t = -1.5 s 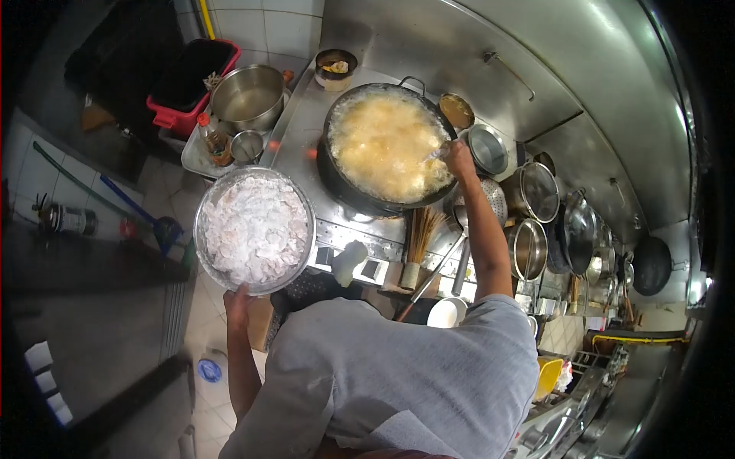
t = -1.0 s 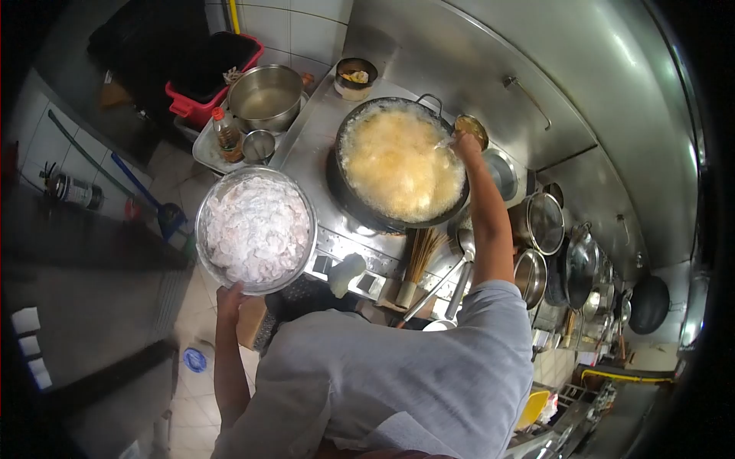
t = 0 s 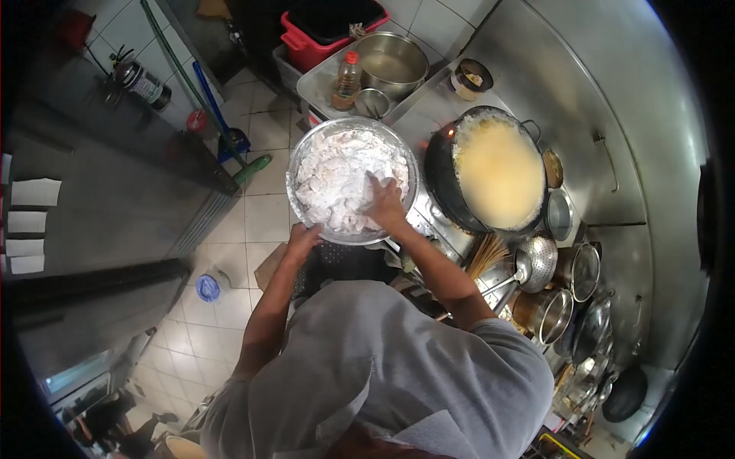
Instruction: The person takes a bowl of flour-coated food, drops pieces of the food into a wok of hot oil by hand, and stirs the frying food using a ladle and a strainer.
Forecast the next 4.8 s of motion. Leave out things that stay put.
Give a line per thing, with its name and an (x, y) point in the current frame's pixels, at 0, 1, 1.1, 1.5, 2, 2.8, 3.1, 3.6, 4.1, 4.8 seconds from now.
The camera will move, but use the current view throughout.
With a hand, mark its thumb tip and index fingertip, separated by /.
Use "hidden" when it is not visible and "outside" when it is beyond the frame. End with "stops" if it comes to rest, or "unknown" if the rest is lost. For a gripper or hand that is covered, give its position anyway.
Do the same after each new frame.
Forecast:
handful of flour-coated food: hidden hidden (353, 182) (362, 183) (450, 150) (488, 120) (508, 117) (526, 137) hidden hidden
right hand: (362, 213)/(368, 176) (352, 200)/(347, 180) (352, 200)/(346, 184) (361, 197)/(359, 185) (448, 157)/(455, 144) (490, 120)/(490, 110) (510, 120)/(511, 110) (526, 139)/(528, 139) (395, 167)/(396, 154) (347, 201)/(340, 175)

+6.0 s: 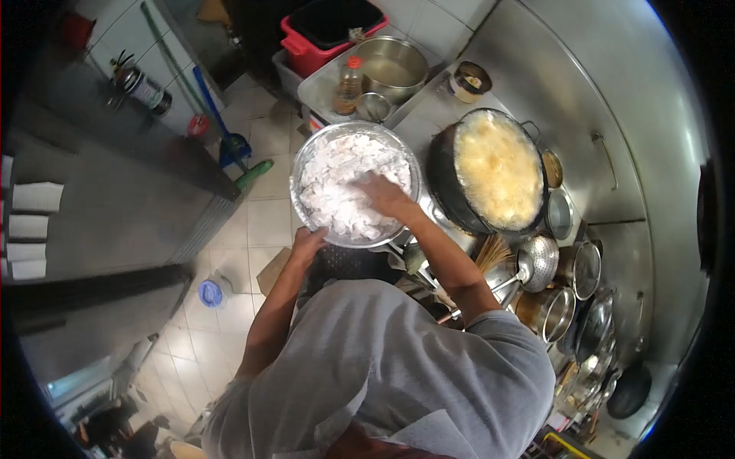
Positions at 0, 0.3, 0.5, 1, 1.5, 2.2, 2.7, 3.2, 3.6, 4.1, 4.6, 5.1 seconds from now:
handful of flour-coated food: hidden hidden (363, 188) (471, 172) (492, 176) (530, 173) hidden hidden hidden hidden hidden hidden
handful of flour-coated food: hidden hidden hidden hidden hidden hidden hidden hidden hidden (380, 166) (382, 171) (471, 161)
right hand: (365, 201)/(357, 184) (366, 202)/(361, 195) (365, 201)/(362, 194) (473, 188)/(477, 173) (490, 183)/(493, 174) (525, 179)/(528, 170) (541, 177)/(540, 172) (381, 195)/(396, 169) (365, 184)/(381, 158) (376, 174)/(379, 158) (380, 180)/(383, 166) (469, 168)/(476, 157)

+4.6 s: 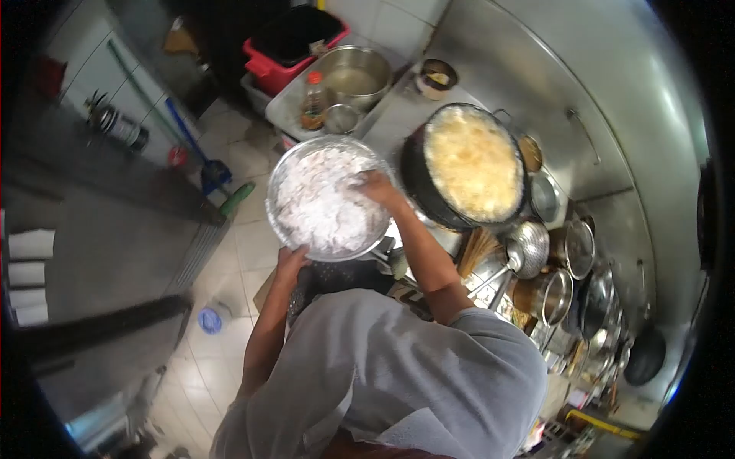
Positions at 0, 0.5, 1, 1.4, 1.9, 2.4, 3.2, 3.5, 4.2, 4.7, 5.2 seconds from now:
handful of flour-coated food: (355, 181) (441, 160) (498, 141) (507, 128) (500, 121) hidden hidden hidden hidden hidden hidden
handful of flour-coated food: hidden hidden hidden hidden hidden hidden (368, 195) (372, 197) (448, 123) hidden hidden
left hand: (306, 246)/(308, 242) (308, 246)/(307, 241) (308, 245)/(307, 241) (307, 247)/(304, 241) (307, 246)/(305, 241) (306, 246)/(306, 241) (306, 247)/(307, 244) (307, 246)/(307, 244) (307, 246)/(306, 242) (297, 242)/(302, 232) (291, 240)/(298, 228)
right hand: (353, 191)/(355, 176) (439, 167)/(445, 154) (497, 143)/(499, 136) (509, 132)/(508, 126) (504, 123)/(503, 119) (434, 193)/(426, 181) (373, 200)/(368, 194) (376, 198)/(374, 192) (456, 114)/(458, 111) (453, 212)/(460, 210) (353, 254)/(355, 251)

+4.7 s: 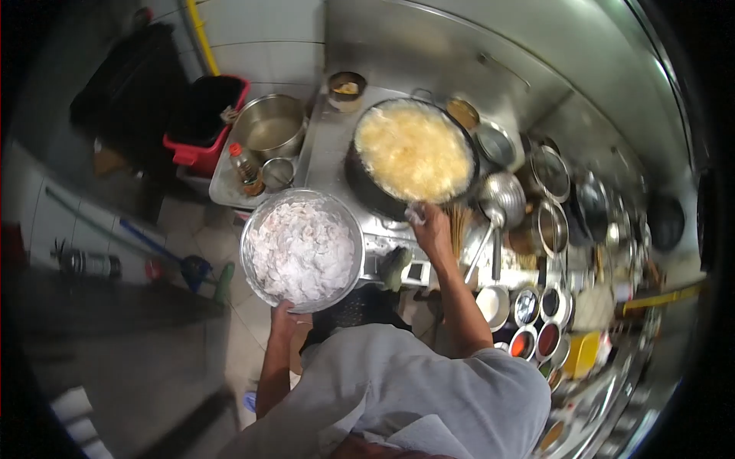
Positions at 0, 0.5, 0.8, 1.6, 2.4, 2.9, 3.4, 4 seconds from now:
steel bowl of flour-coated food: (302, 250) (303, 257) (322, 271) outside outside outside hidden hidden
long-handled steel ladle: (480, 249) (480, 249) (480, 249) (480, 249) (480, 249) (481, 254) (520, 178) (518, 163)
left hand: (291, 303)/(291, 291) (285, 303)/(286, 290) (285, 313)/(286, 296) (404, 451)/(414, 446) (441, 378)/(436, 375) (459, 304)/(454, 295) (504, 224)/(498, 216) (522, 171)/(523, 175)
right hand: (410, 213)/(416, 207) (344, 290)/(345, 286) (348, 306)/(343, 301) outside outside (487, 402)/(484, 389) (522, 287)/(520, 277) (534, 260)/(527, 253)

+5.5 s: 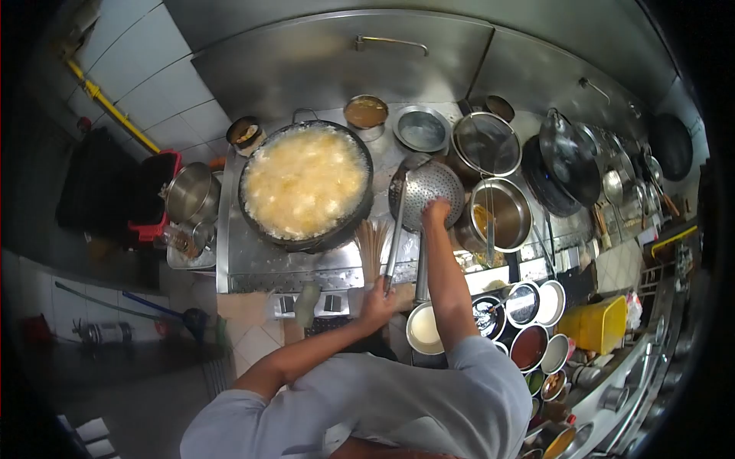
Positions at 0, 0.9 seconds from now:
long-handled steel ladle: (399, 224) (411, 261)
left hand: (393, 291)/(386, 278) (398, 320)/(391, 298)
right hand: (440, 194)/(434, 197) (456, 227)/(433, 225)

